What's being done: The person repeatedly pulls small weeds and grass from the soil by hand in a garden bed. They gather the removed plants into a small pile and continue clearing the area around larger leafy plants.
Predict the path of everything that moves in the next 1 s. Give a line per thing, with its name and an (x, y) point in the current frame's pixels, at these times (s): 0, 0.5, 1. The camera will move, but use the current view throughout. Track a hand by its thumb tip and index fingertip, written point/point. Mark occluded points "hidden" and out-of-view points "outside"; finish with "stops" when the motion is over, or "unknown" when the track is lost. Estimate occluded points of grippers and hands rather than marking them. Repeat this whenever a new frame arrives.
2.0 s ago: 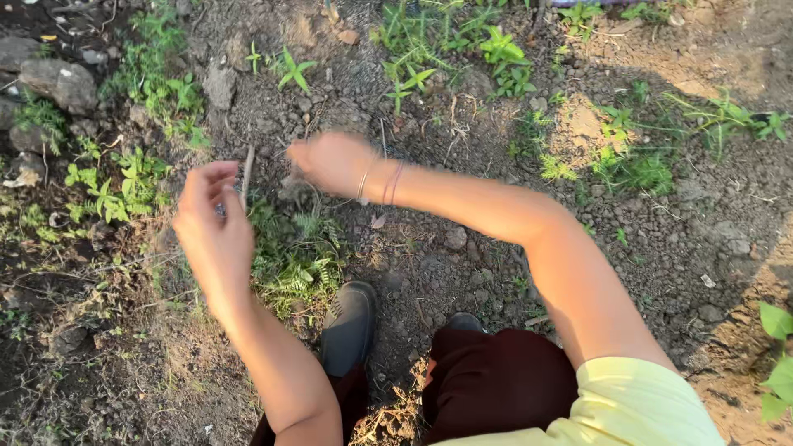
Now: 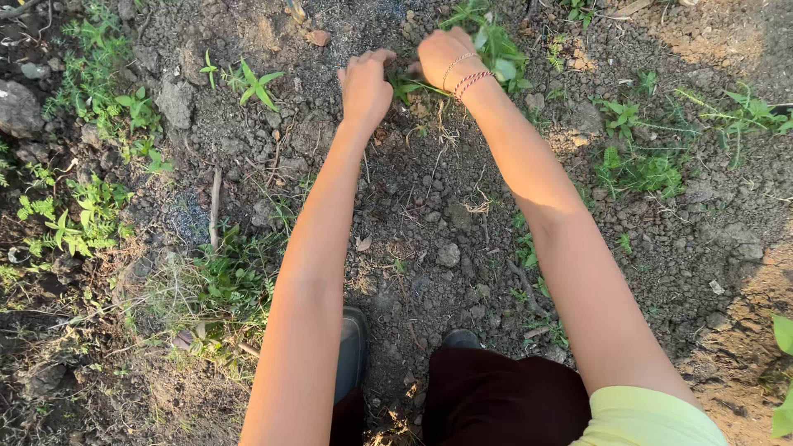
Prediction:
small green weed clump: (403, 85) (394, 65) (293, 14)
left hand: (377, 83)/(390, 56) (377, 75)/(385, 74) (336, 10)/(341, 8)
right hand: (413, 65)/(433, 61) outside/(456, 5) (390, 37)/(386, 34)

